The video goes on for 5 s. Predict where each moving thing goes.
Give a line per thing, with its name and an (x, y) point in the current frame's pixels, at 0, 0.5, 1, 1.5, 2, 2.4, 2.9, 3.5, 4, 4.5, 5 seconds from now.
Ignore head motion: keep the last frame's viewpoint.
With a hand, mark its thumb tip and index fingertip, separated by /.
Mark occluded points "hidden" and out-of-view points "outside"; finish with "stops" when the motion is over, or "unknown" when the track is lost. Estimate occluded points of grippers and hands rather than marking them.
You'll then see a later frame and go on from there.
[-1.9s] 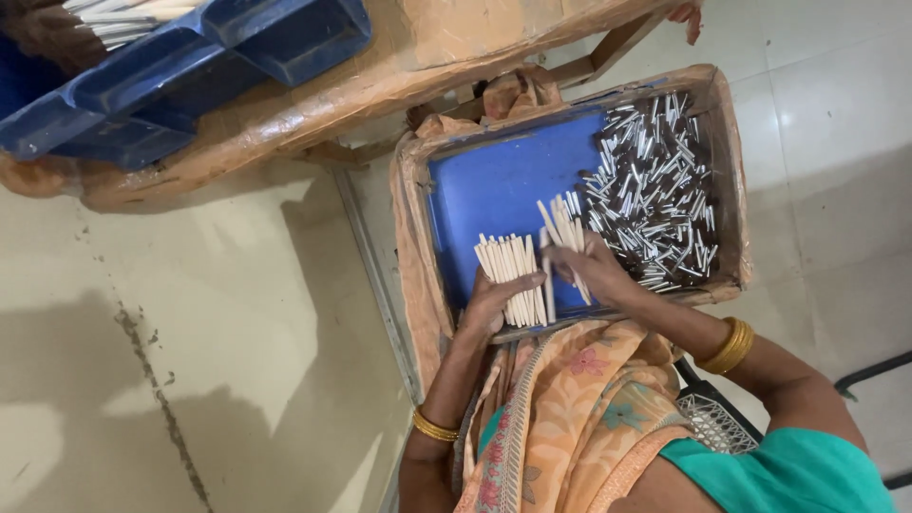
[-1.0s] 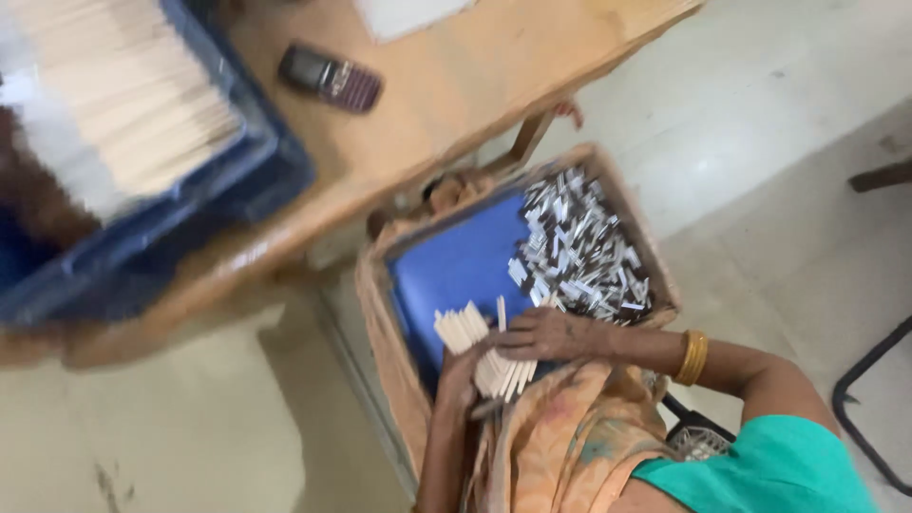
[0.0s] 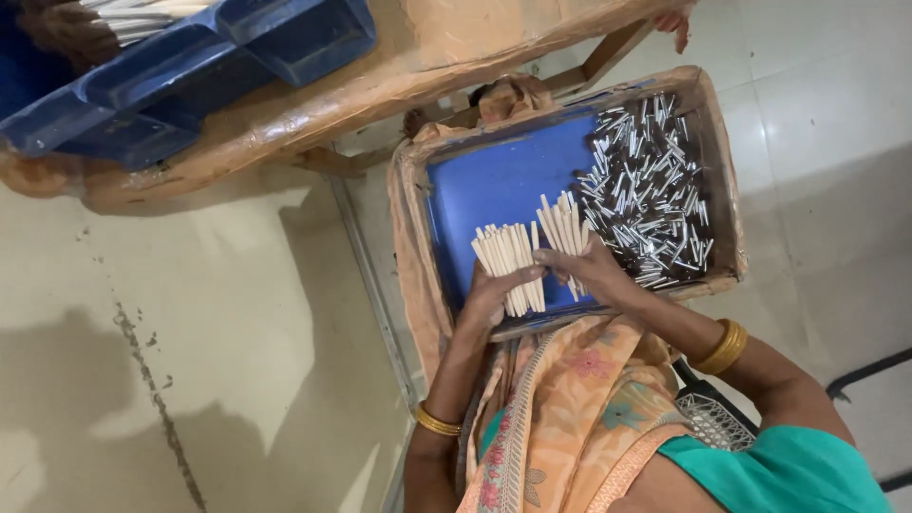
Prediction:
bundle of wooden brush handles: (566, 239) (579, 247) (559, 304) (565, 242) (553, 310) (557, 305) (565, 241) (561, 244) (568, 250) (554, 269) (562, 252)
left hand: (536, 268)/(532, 250) (533, 265)/(532, 245) (531, 266)/(527, 249) (538, 277)/(537, 258) (530, 267)/(529, 255) (524, 268)/(524, 257) (543, 271)/(541, 253) (535, 281)/(531, 255) (532, 284)/(527, 250) (521, 283)/(525, 258) (534, 278)/(535, 244)
right hand: (539, 252)/(545, 253) (559, 261)/(558, 261) (563, 295)/(537, 278) (541, 259)/(547, 254) (561, 303)/(527, 282) (564, 296)/(535, 286) (536, 256)/(540, 253) (532, 262)/(532, 244) (543, 254)/(540, 245) (543, 291)/(535, 266) (541, 257)/(543, 246)

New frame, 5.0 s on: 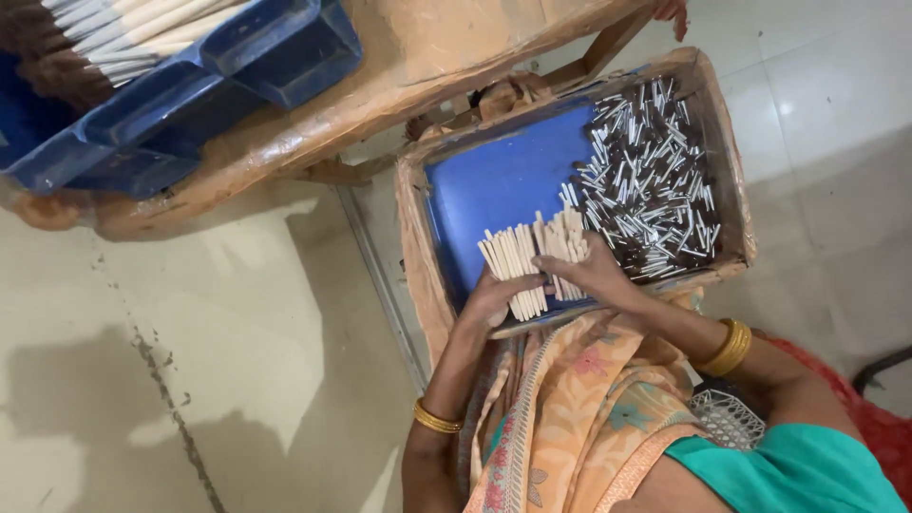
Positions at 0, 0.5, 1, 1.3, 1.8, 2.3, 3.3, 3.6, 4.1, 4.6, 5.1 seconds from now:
bundle of wooden brush handles: (564, 249) (562, 293) (566, 295) (559, 249) (550, 300) (556, 307) (570, 240) (555, 247) (584, 244) (542, 304) (549, 247)
right hand: (543, 256)/(545, 244) (560, 300)/(546, 264) (559, 285)/(544, 272) (535, 263)/(534, 243) (553, 302)/(536, 268) (555, 292)/(536, 283) (550, 262)/(543, 239) (532, 267)/(526, 247) (560, 268)/(569, 240) (548, 302)/(529, 269) (527, 264)/(523, 242)

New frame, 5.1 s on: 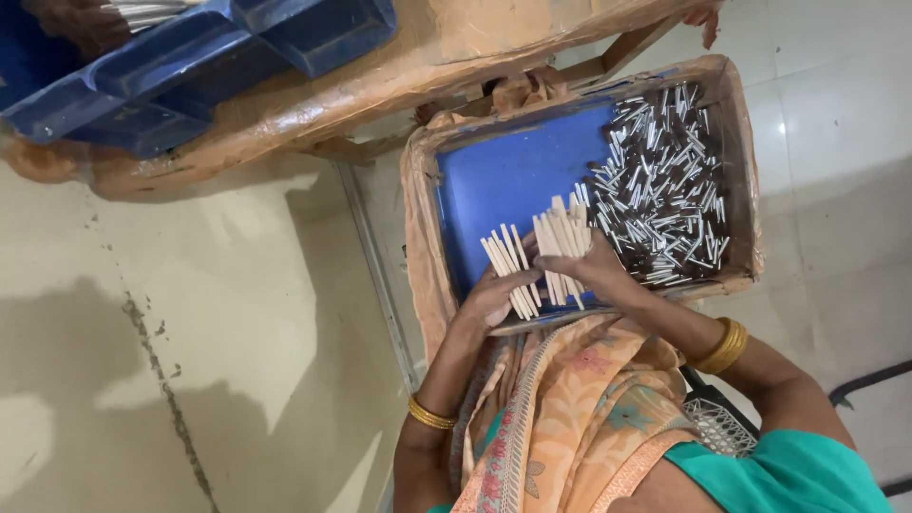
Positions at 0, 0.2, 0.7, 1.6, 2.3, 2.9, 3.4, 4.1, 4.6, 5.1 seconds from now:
bundle of wooden brush handles: (563, 245) (560, 270) (552, 301) (569, 240) (567, 298) (608, 214) (546, 315) (576, 240) (599, 215) outside
bundle of wooden brush handles: (512, 269) (509, 270) (507, 262) (516, 268) (509, 271) (522, 273) (526, 257) (537, 273) hidden hidden
left hand: (535, 272)/(540, 231) (533, 277)/(545, 230) (529, 283)/(549, 236) (538, 265)/(541, 228) (534, 281)/(552, 243) (537, 275)/(551, 246) (533, 288)/(552, 252) (548, 284)/(556, 233) (546, 192)/(580, 180) outside
right hand: (540, 261)/(536, 239) (546, 277)/(540, 246) (558, 281)/(537, 268) (545, 250)/(541, 231) (556, 288)/(547, 262) (570, 237)/(579, 220) (552, 296)/(525, 276) (556, 264)/(565, 228) (575, 241)/(571, 196) outside

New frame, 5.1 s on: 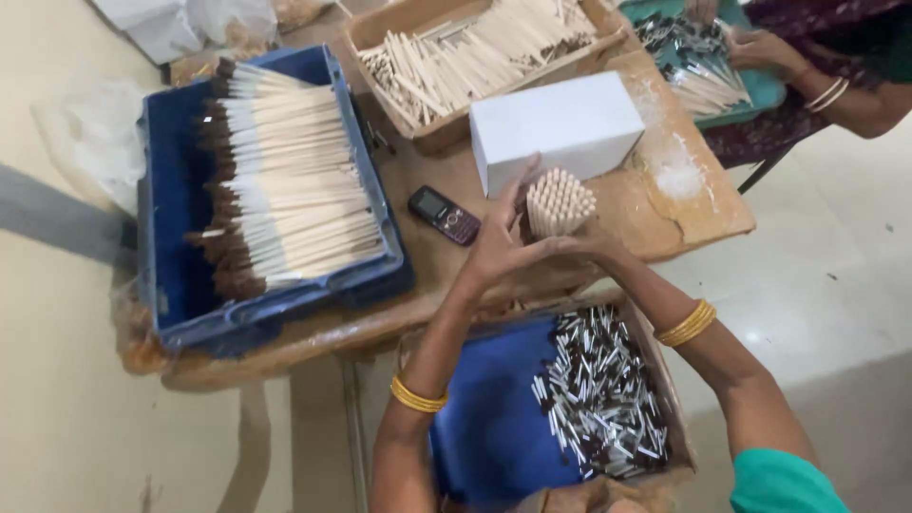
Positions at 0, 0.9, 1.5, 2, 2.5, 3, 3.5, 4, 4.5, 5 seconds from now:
bundle of wooden brush handles: (559, 204) (519, 207) (625, 273) (608, 212) (635, 200) (581, 128) (616, 116) (722, 116) (718, 119) (702, 146)
white cardboard box: (556, 131) (556, 131) (556, 131) (568, 146) (503, 80) (503, 85) (523, 87) (534, 90) (570, 140) (559, 127)
left hand: (566, 240)/(529, 156) (550, 209)/(518, 158) (567, 213)/(518, 159) (535, 202)/(497, 133) (443, 153)/(458, 145) (445, 152)/(468, 148) (468, 152)/(483, 149) (476, 152)/(461, 139) (546, 198)/(501, 139) (547, 201)/(501, 139)
right hand: (525, 225)/(522, 197) (521, 264)/(516, 205) (575, 308)/(583, 301) (571, 216)/(585, 208) (610, 185)/(622, 178) (552, 120)/(569, 111) (619, 87)/(632, 81) (760, 63)/(762, 77) (710, 87)/(725, 84) (673, 127)/(688, 127)

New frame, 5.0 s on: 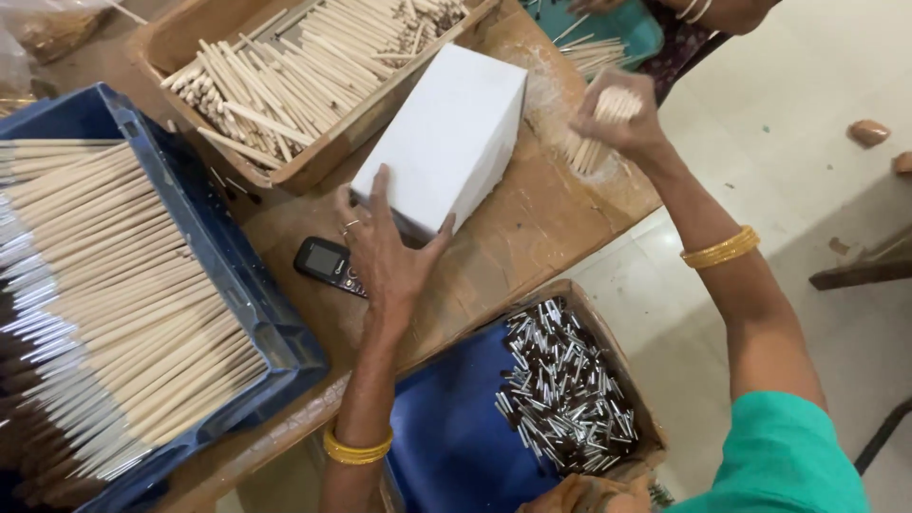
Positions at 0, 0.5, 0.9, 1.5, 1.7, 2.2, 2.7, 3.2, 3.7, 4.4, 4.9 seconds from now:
bundle of wooden brush handles: (604, 125) (599, 163) (539, 436) (472, 498) (483, 493) (450, 490) (445, 493) (465, 512) outside (433, 492) (458, 509)
white cardboard box: (443, 140) (434, 164) (434, 164) hidden hidden hidden hidden hidden hidden hidden hidden
thin wooden paintbrush: hidden hidden hidden hidden hidden hidden hidden (504, 511) (504, 509) (393, 507) (393, 507)
left hand: (452, 225)/(378, 168) (450, 229)/(386, 183) (518, 448)/(546, 429) (492, 502)/(487, 487) outside/(500, 492) (480, 503)/(471, 484) (476, 502)/(466, 484) outside/(495, 504) outside/(488, 500) (461, 498)/(449, 480) outside/(482, 498)
right hand: (570, 109)/(585, 105) (570, 158)/(582, 153) (548, 489)/(546, 480) (538, 459)/(530, 436) (509, 474)/(502, 449) (499, 432)/(504, 415) (502, 417)/(504, 410) (510, 424)/(505, 436) (517, 440)/(518, 444) (501, 412)/(496, 404) (500, 427)/(498, 431)

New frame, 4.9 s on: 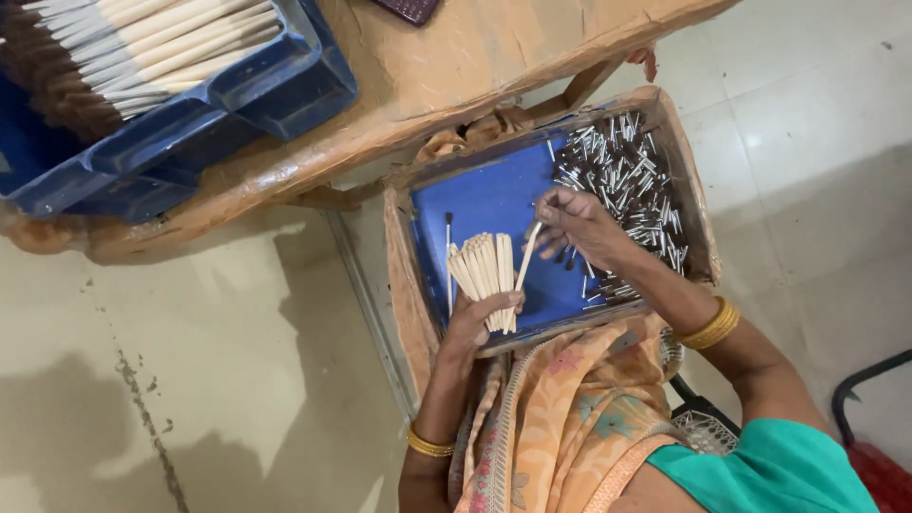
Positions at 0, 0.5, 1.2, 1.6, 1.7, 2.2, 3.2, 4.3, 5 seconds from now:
bundle of wooden brush handles: (486, 278) (489, 271) (484, 276) (487, 276) (494, 273) (463, 264) (483, 280) (504, 274) (479, 267)
thin wooden paintbrush: (526, 261) (476, 225) stops
thin wooden paintbrush: hidden hidden (522, 264) (514, 264) (510, 266) (497, 227) stops
thin wooden paintbrush: hidden hidden hidden hidden hidden (485, 267) (521, 237) (521, 237) hidden
left hand: (512, 294)/(511, 274) (503, 283)/(491, 264) (510, 291)/(509, 272) (511, 296)/(512, 277) (513, 297)/(511, 275) (489, 276)/(477, 259) (503, 294)/(496, 273) (513, 282)/(505, 263) (507, 276)/(505, 263)
right hand: (545, 209)/(541, 216) (532, 226)/(540, 208) (540, 216)/(534, 222) (538, 234)/(536, 240) (536, 236)/(534, 242) (539, 164)/(544, 154) (564, 189)/(563, 172) (532, 224)/(534, 232) (544, 210)/(540, 214)

